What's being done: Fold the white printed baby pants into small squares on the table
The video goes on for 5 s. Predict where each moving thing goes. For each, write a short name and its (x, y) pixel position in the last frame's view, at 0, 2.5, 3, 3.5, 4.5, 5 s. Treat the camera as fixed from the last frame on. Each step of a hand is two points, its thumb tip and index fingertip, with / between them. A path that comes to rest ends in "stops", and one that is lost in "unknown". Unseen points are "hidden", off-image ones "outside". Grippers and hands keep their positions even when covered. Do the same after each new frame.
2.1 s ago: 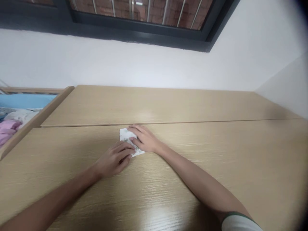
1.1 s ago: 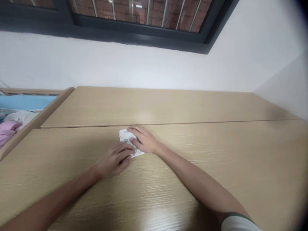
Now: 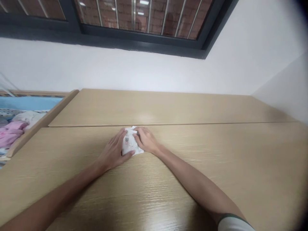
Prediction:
white printed baby pants: (131, 141) (87, 215) (126, 174) (125, 170) (126, 169) (128, 165)
left hand: (132, 151)/(128, 131) (59, 139)/(63, 135) (117, 130)/(118, 127) (116, 126)/(118, 125) (120, 127)/(121, 124) (185, 207)/(172, 197)
right hand: (134, 134)/(132, 130) (104, 148)/(108, 141) (147, 129)/(145, 128) (146, 127)/(146, 127) (150, 127)/(147, 126) (150, 126)/(148, 126)

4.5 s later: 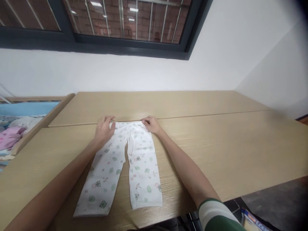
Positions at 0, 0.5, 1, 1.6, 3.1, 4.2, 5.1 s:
white printed baby pants: (123, 159) (125, 158) (125, 159) (126, 160) (123, 162) (101, 169) (117, 164)
left hand: (116, 122)/(117, 119) (174, 181)/(163, 176) (159, 176)/(153, 177) (162, 187)/(157, 183) (148, 195)/(146, 204) (86, 220)/(90, 209) (116, 227)/(120, 206)
right hand: (143, 121)/(141, 121) (143, 121)/(141, 121) (143, 121)/(142, 121) (144, 121)/(142, 122) (142, 117)/(143, 117) (85, 147)/(84, 136) (109, 130)/(107, 121)

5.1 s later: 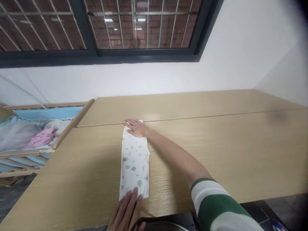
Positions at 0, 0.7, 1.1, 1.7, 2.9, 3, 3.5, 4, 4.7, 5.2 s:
white printed baby pants: (135, 160) (139, 165) (137, 157) (137, 143) (136, 145) stops
left hand: (139, 216)/(141, 197) (131, 223)/(142, 211) (133, 177)/(134, 172) (132, 134)/(131, 133) (127, 132)/(126, 132) (127, 133)/(125, 132) (125, 133)/(125, 136) (131, 137)/(129, 128) (145, 178)/(142, 165) (146, 179)/(141, 162)
right hand: (126, 130)/(124, 123) (154, 221)/(139, 207) (144, 165)/(141, 167) (140, 126)/(140, 130) (138, 128)/(137, 127) (139, 128)/(137, 127) (139, 128)/(136, 128) (140, 128)/(137, 129) (128, 155)/(119, 146) (125, 151)/(119, 142)

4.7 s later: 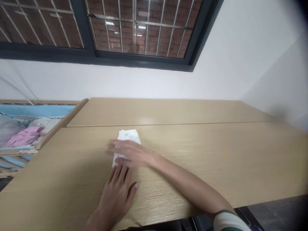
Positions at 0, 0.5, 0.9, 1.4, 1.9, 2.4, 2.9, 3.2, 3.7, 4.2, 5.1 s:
white printed baby pants: (128, 146) (128, 146) (128, 146) (128, 146) (131, 154) (131, 153) stops
left hand: (135, 182)/(132, 168) (136, 184)/(132, 166) (135, 183)/(132, 166) (123, 181)/(128, 175) (120, 162)/(119, 169) (127, 159)/(129, 153) (124, 146)/(121, 147) (123, 146)/(122, 144) (128, 149)/(125, 136) (134, 157)/(129, 142) (124, 151)/(122, 140)
right hand: (118, 159)/(110, 149) (116, 153)/(111, 144) (115, 139)/(113, 132) (119, 146)/(116, 135) (134, 174)/(129, 160) (135, 150)/(136, 153) (133, 145)/(135, 144) (133, 143)/(132, 141) (134, 144)/(130, 138) (129, 154)/(126, 144) (134, 151)/(136, 139)

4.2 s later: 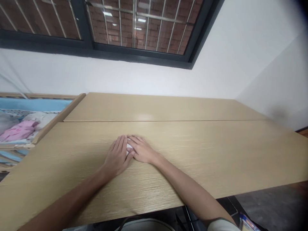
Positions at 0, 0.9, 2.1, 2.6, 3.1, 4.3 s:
white printed baby pants: (129, 148) (129, 147) (134, 155) (127, 143) (123, 143) (134, 148)
left hand: (132, 152)/(127, 138) (122, 146)/(121, 135) (132, 164)/(133, 141) (126, 150)/(128, 137) (123, 143)/(127, 138) (133, 153)/(128, 140)
right hand: (128, 149)/(125, 139) (132, 146)/(134, 135) (135, 138)/(134, 141) (139, 134)/(132, 139) (128, 144)/(129, 134) (134, 139)/(136, 134)

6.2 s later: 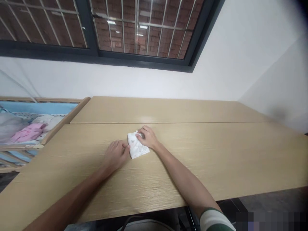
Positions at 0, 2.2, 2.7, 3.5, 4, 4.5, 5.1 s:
white printed baby pants: (138, 145) outside outside (128, 169) (130, 160) stops
right hand: (137, 134)/(137, 133) outside outside/(63, 229) (147, 130)/(144, 130) (146, 123)/(145, 122) (147, 122)/(147, 122) (145, 124)/(144, 122)

